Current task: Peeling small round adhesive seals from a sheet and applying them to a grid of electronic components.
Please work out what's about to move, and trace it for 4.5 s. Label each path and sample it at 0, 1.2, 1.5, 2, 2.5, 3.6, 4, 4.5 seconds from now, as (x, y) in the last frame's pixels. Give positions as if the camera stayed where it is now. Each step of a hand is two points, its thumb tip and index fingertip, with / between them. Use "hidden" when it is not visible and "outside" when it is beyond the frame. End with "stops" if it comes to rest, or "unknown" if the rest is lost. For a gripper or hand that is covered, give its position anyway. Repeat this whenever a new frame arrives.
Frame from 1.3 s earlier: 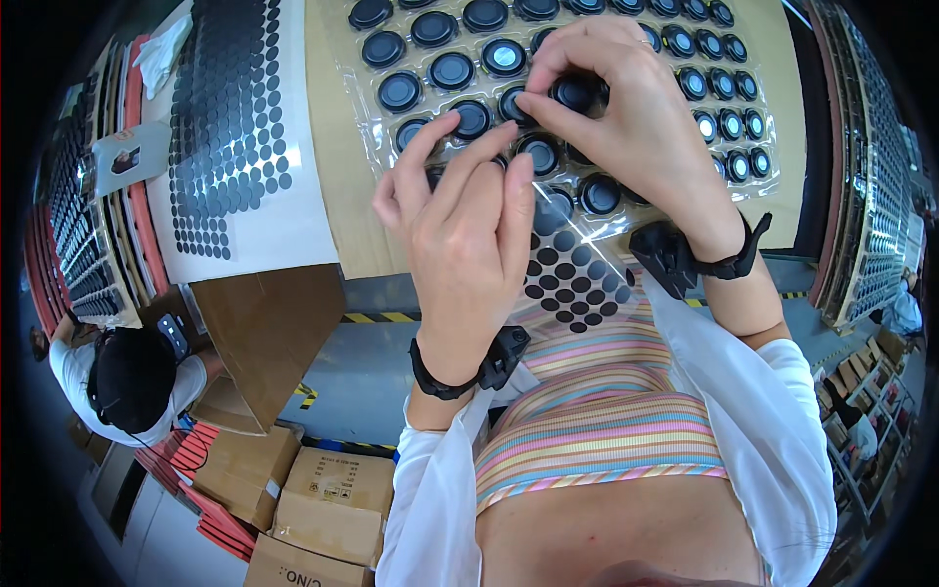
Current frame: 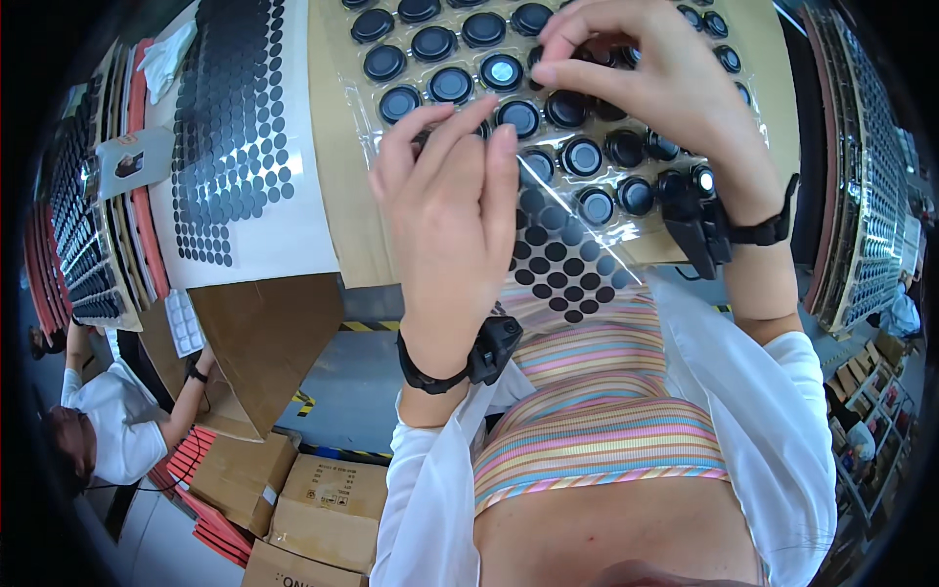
small clear sheet of black round seals: (560, 252) (536, 252) (600, 268) (632, 272) (634, 246) (620, 222) stops
black round adhesive seal: hidden hidden (602, 222) (625, 230) (634, 186) hidden hidden hidden
left hand: (512, 141)/(492, 163) (422, 154)/(436, 180) (562, 187)/(540, 197) (602, 222)/(588, 221) (594, 166)/(568, 171) (569, 131)/(546, 133) (569, 135)/(549, 137) (560, 138)/(543, 142)
right hand: (542, 75)/(558, 70) (592, 253)/(588, 179) (600, 259)/(592, 202) (645, 243)/(644, 222) (643, 193)/(651, 181) (568, 45)/(577, 26) (812, 513)/(788, 543) outside

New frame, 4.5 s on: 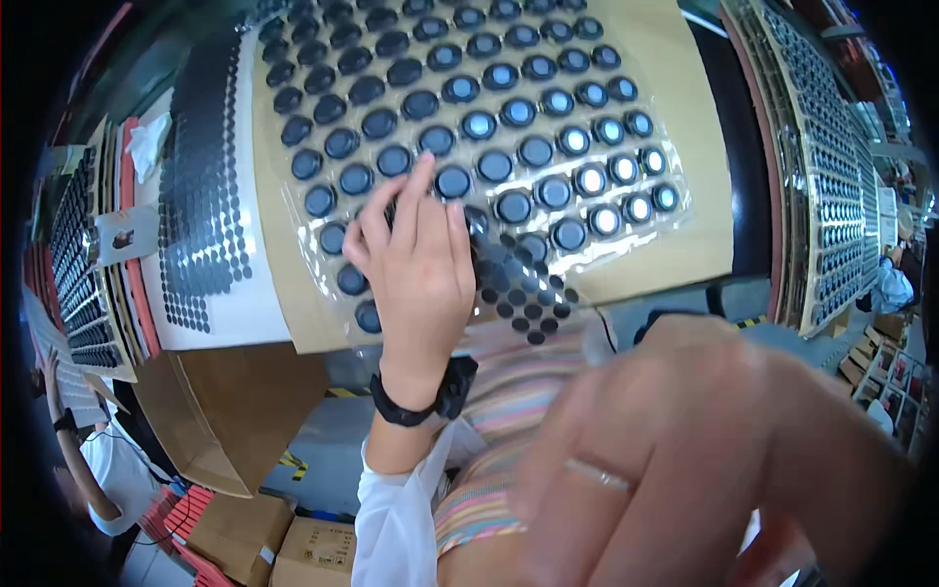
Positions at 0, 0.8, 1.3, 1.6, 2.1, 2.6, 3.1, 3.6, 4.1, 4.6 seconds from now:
small clear sheet of black round seals: (518, 282) (514, 283) (515, 297) (516, 312) (518, 308) (529, 319) (584, 321) (591, 316) (587, 307) (595, 322)
left hand: (454, 211)/(441, 217) (451, 218)/(441, 222) (448, 227)/(443, 229) (476, 267)/(460, 270) (477, 266)/(461, 271) (478, 248)/(466, 259) (578, 255)/(561, 251) (577, 253)/(563, 246) (552, 239)/(543, 239) (591, 289)/(576, 285)
right hand: outside outside (753, 428)/(738, 457) (537, 300)/(536, 265) (537, 295)/(533, 266) (548, 282)/(548, 263) (607, 168)/(615, 155) (598, 183)/(605, 173) (604, 245)/(603, 229) (611, 296)/(612, 277)

